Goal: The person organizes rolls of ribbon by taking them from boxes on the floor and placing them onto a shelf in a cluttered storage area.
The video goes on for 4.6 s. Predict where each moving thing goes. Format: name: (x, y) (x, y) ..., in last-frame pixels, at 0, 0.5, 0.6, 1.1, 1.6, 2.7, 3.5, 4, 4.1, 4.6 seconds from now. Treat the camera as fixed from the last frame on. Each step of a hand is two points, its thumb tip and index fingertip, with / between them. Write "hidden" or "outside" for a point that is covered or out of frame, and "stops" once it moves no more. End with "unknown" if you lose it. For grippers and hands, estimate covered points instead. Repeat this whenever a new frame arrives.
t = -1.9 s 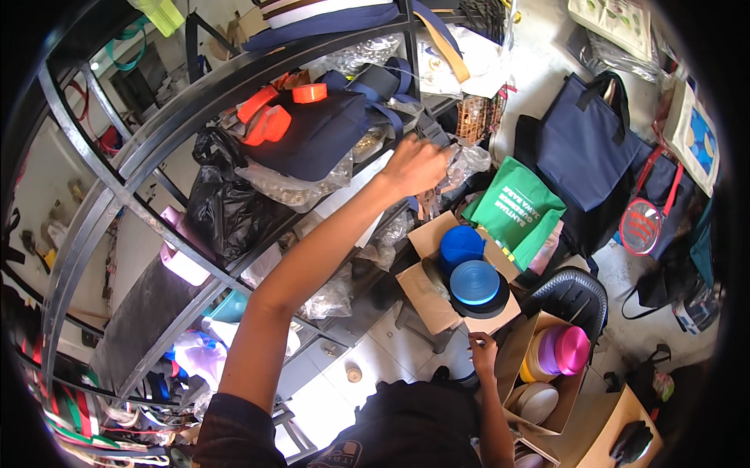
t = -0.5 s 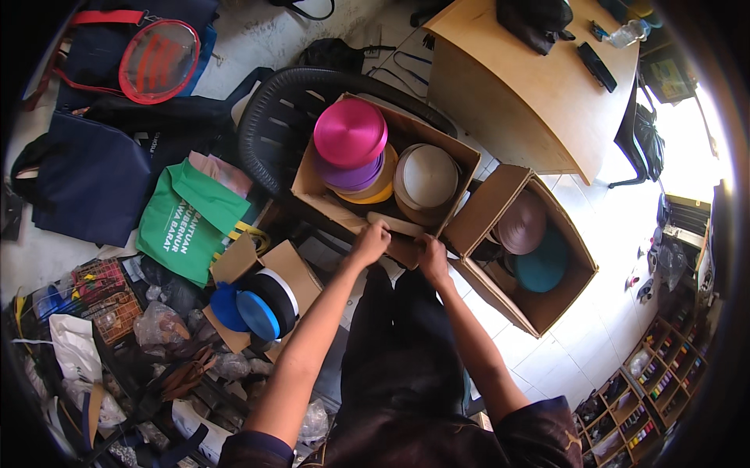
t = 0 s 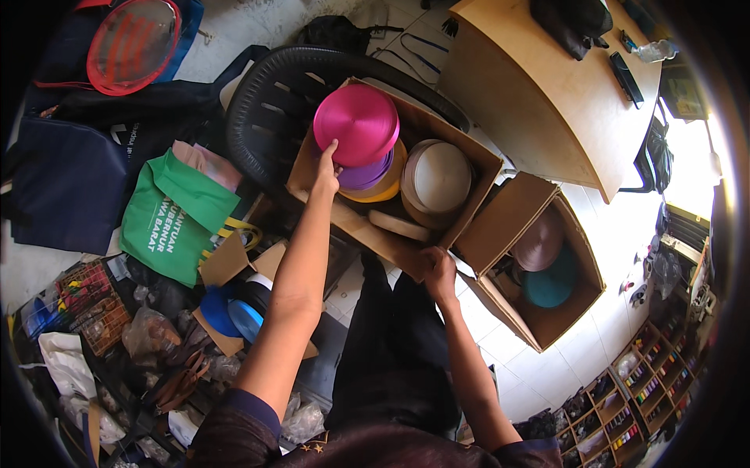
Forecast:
pink ribbon roll: (356, 124) (362, 121) (361, 124) (358, 127) (360, 126) (361, 126) (416, 220) (407, 217) (406, 218) (329, 451)
thin cream ribbon roll: (398, 226) (398, 226) (398, 226) (387, 223) (395, 221) (377, 228) (377, 228) (377, 228) (377, 228) hidden
left hand: (340, 137)/(337, 145) (351, 138)/(343, 136) (352, 141)/(344, 139) (337, 145)/(351, 176) (358, 201)/(358, 200) (341, 160)/(341, 171) (345, 162)/(318, 161) (340, 192)/(324, 185) (346, 196)/(326, 179) (300, 414)/(236, 314)
right hand: (427, 259)/(425, 253) (431, 257)/(429, 250) (424, 253)/(423, 245) (401, 228)/(399, 216) (420, 238)/(424, 214) (382, 131)/(406, 131) (428, 241)/(444, 220) (419, 228)/(435, 209) (425, 237)/(442, 217) (488, 410)/(562, 330)

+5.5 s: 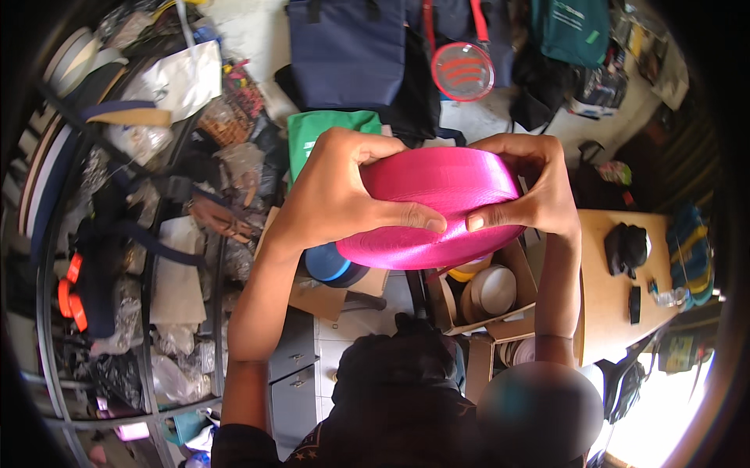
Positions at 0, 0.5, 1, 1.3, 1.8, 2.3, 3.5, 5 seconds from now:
pink ribbon roll: (431, 211) (282, 249) (145, 346) (87, 410) (129, 462) outside outside (59, 417)
left hand: (439, 230)/(413, 186) (200, 295)/(187, 258) (99, 450)/(92, 424) unknown
right hand: (472, 223)/(467, 160) (386, 192)/(368, 130) (193, 304)/(179, 226) (118, 438)/(89, 367) unknown

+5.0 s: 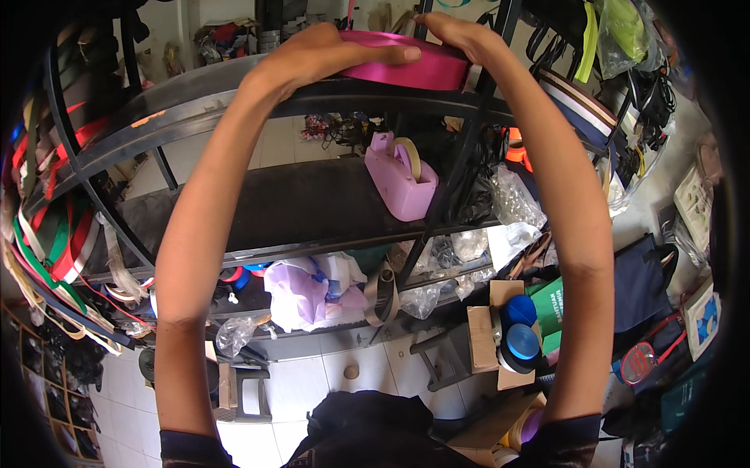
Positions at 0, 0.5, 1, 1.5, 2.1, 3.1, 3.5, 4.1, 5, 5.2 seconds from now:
purple ribbon roll: (536, 429) (536, 429) (536, 429) (536, 429) (536, 429) (544, 430) (582, 414) (573, 313) (396, 12) (411, 30)
left hand: (405, 60)/(350, 75) (398, 50)/(337, 27) (517, 338)/(508, 347) (502, 439)/(496, 440) (521, 421)/(517, 417) (535, 416)/(536, 409) (572, 398)/(574, 386) (535, 338)/(517, 301) outside outside/(335, 8)
right hand: (415, 16)/(421, 25) (431, 11)/(446, 14) (509, 364)/(498, 371) (480, 454)/(475, 457) (512, 444)/(513, 452) (539, 446)/(540, 452) (577, 442)/(580, 442) (595, 363)/(607, 346) outside outside

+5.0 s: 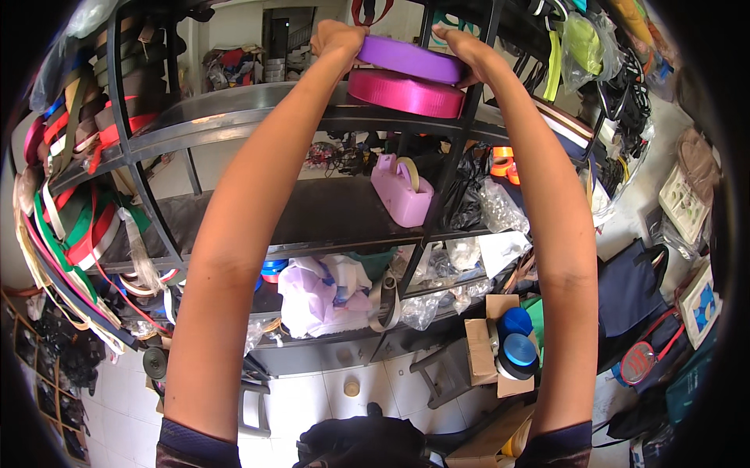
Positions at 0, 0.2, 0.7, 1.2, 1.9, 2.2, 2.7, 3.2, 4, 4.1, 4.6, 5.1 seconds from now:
purple ribbon roll: (410, 60) (422, 74) (431, 81) (420, 78) (427, 76) stops
beige ribbon roll: (534, 441) (534, 441) (534, 441) (534, 441) (534, 441) (534, 441) (534, 441) (534, 441) (531, 449) (529, 452) (543, 451) (576, 452)
left hand: (376, 35)/(366, 44) (378, 45)/(363, 53) (395, 46)/(375, 57) (406, 47)/(394, 58) (465, 241)/(467, 236) (446, 427)/(447, 428) (475, 465)/(472, 466) (510, 448)/(506, 449) (517, 449)/(506, 445) (521, 446)/(513, 437) (535, 440)/(531, 434) (568, 438)/(575, 421)
right hand: (436, 32)/(448, 46) (434, 41)/(453, 48) (476, 63)/(468, 55) (432, 60)/(437, 69) (467, 270)/(469, 265) (441, 439)/(440, 439) outside outside (511, 464)/outside (514, 465)/outside (529, 464)/outside outside

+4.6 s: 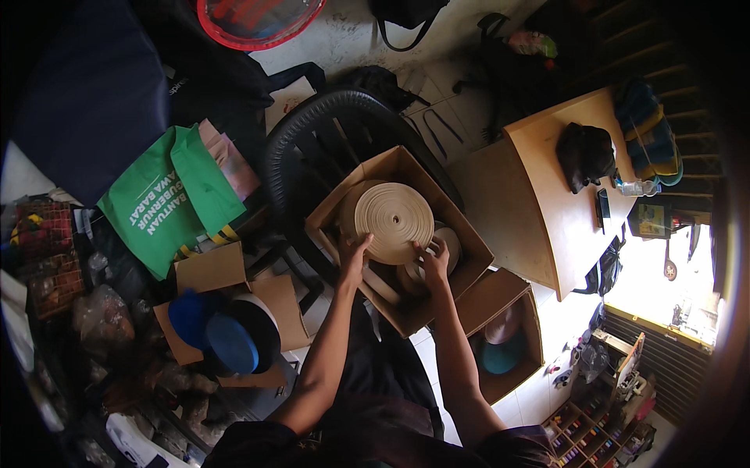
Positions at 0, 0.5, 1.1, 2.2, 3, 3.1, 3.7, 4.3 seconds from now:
beige ribbon roll: (394, 221) (458, 373) outside outside outside outside outside hidden
left hand: (368, 235)/(352, 226) (413, 403)/(375, 373) outside outside outside outside unknown
right hand: (412, 241)/(425, 236) (477, 352)/(485, 314) outside outside outside outside outside unknown

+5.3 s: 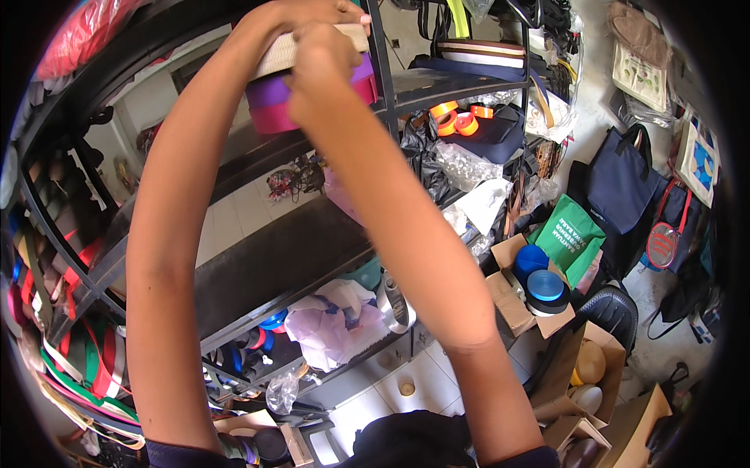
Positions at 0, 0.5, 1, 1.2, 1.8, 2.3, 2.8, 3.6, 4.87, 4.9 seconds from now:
tan ribbon roll: (589, 362) (589, 362) (589, 362) (589, 362) (589, 362) (589, 362) (589, 362) (589, 362) (609, 356) (614, 354)
left hand: (371, 21)/(367, 31) (375, 22)/(365, 30) (359, 9)/(350, 10) (299, 20)/(284, 29) (258, 36)/(258, 56) (328, 99)/(352, 77) (531, 376)/(528, 379) (577, 377)/(574, 381) (584, 358)/(582, 356) (590, 353)/(588, 351)
right hand: (314, 25)/(322, 42) (324, 42)/(335, 53) (400, 40)/(406, 41) (405, 21)/(394, 27) (404, 24)/(395, 26) (480, 157)/(472, 149) (528, 405)/(524, 404) (550, 417)/(545, 419) (623, 358)/(632, 359) (627, 357)/(637, 359)

